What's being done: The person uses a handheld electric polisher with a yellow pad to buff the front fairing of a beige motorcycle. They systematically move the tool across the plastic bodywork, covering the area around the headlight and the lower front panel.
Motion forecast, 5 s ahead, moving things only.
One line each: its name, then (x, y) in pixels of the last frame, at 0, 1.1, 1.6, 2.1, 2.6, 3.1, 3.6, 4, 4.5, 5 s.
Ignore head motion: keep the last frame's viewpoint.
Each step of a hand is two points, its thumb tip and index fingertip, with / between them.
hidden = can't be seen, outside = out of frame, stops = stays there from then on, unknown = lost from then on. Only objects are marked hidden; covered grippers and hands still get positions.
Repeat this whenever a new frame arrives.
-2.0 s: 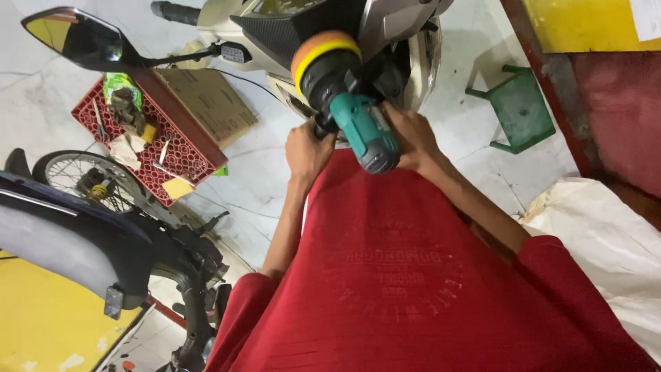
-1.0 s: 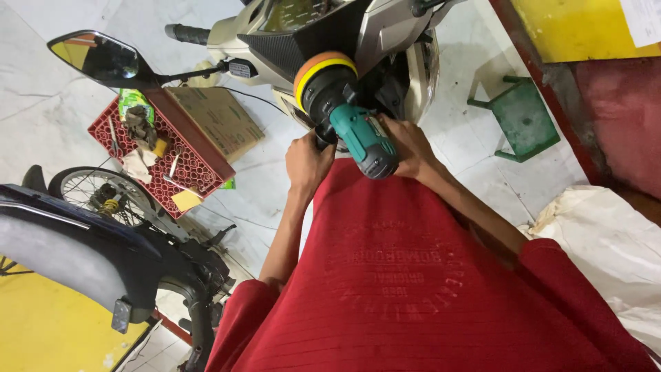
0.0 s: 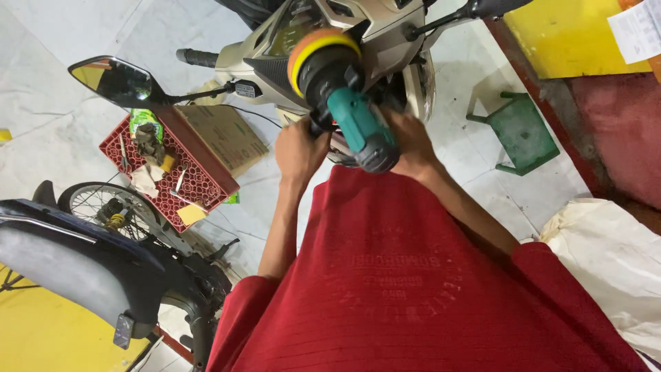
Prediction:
teal and black electric polisher with yellow-orange pad: (344, 99) (353, 119) (327, 98) (322, 116) (328, 139) (345, 134) (355, 114) (332, 107) (330, 129) (349, 110)
left hand: (327, 130)/(317, 128) (336, 151)/(328, 146) (313, 132)/(308, 130) (314, 144)/(310, 143) (318, 162)/(313, 157) (330, 159)/(323, 156) (333, 144)/(325, 134) (320, 137)/(314, 134) (321, 156)/(315, 151) (327, 142)/(321, 130)
right hand: (362, 144)/(370, 121) (369, 163)/(374, 125) (345, 149)/(357, 122) (345, 159)/(357, 136) (350, 176)/(357, 146) (364, 174)/(366, 146) (376, 163)/(378, 130) (350, 153)/(358, 125) (350, 167)/(357, 143) (368, 148)/(372, 139)

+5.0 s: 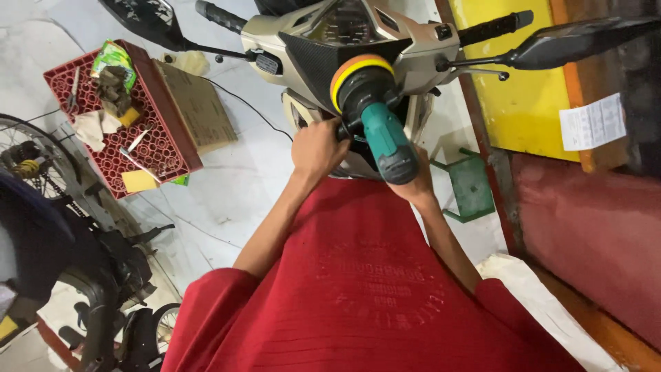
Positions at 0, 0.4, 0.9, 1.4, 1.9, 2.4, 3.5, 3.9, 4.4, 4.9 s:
teal and black electric polisher with yellow-orange pad: (375, 116) (385, 78) (369, 106) (363, 122) (364, 92) (357, 130) (374, 99) (369, 140) (372, 119) (370, 103)
left hand: (345, 139)/(342, 125) (341, 111)/(341, 94) (335, 133)/(333, 118) (333, 145)/(329, 133) (329, 122)/(327, 108) (328, 153)/(324, 149) (339, 126)/(338, 115) (342, 158)/(335, 153) (340, 142)/(335, 136) (336, 128)/(330, 124)
right hand: (381, 157)/(386, 150) (387, 140)/(395, 130) (374, 152)/(381, 140) (371, 165)/(377, 154) (369, 142)/(376, 136) (363, 168)/(370, 152) (378, 150)/(384, 140) (379, 176)/(384, 165) (378, 164)/(385, 150) (373, 151)/(381, 140)

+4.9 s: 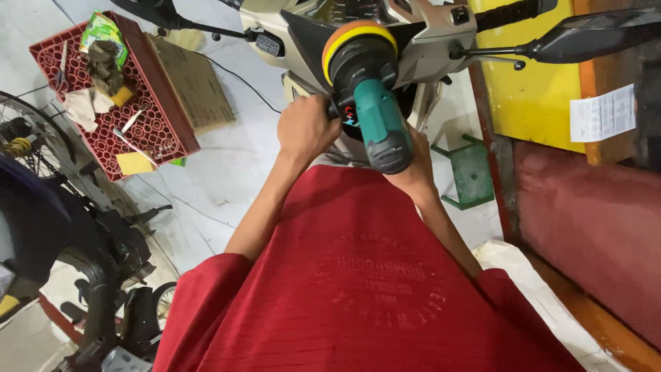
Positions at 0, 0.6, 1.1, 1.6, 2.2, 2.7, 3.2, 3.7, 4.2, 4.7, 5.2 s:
teal and black electric polisher with yellow-orange pad: (369, 93) (362, 122) (365, 131) (372, 109) (399, 93) (388, 114) (387, 100) (421, 87) (369, 92) (389, 109) (403, 81)
left hand: (334, 119)/(327, 115) (334, 144)/(326, 142) (338, 149)/(327, 146) (339, 131)/(328, 126) (360, 117)/(348, 110) (355, 134)/(340, 130) (349, 124)/(337, 117) (377, 108)/(371, 94) (337, 117)/(332, 107) (356, 124)/(348, 120) (370, 97)/(362, 90)
right hand: (371, 144)/(380, 131) (370, 165)/(377, 156) (374, 172)/(380, 165) (376, 156)/(383, 149) (390, 143)/(400, 134) (384, 158)/(391, 139) (382, 150)/(386, 137) (407, 142)/(417, 134) (373, 143)/(386, 120) (373, 150)/(375, 146) (372, 134)/(371, 121)

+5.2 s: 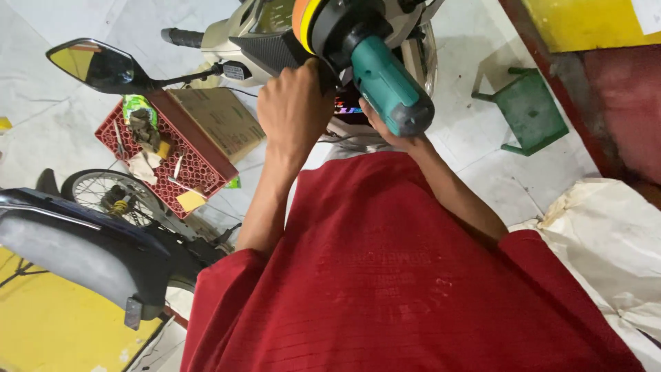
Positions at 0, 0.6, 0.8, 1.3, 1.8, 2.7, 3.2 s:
teal and black electric polisher with yellow-orange pad: (368, 54) (389, 70) (389, 71) (372, 91) (372, 121) (370, 122) (375, 86)
left hand: (326, 86)/(316, 82) (353, 98)/(337, 90) (356, 97)/(338, 90) (348, 122)/(334, 113) (349, 144)/(337, 143) (349, 147)/(339, 144) (346, 119)/(334, 111)
right hand: (362, 116)/(359, 103) (382, 125)/(371, 118) (405, 135)/(389, 129) (405, 133)/(380, 133) (406, 128)/(382, 127) (379, 146)/(379, 131) (377, 132)/(380, 116)

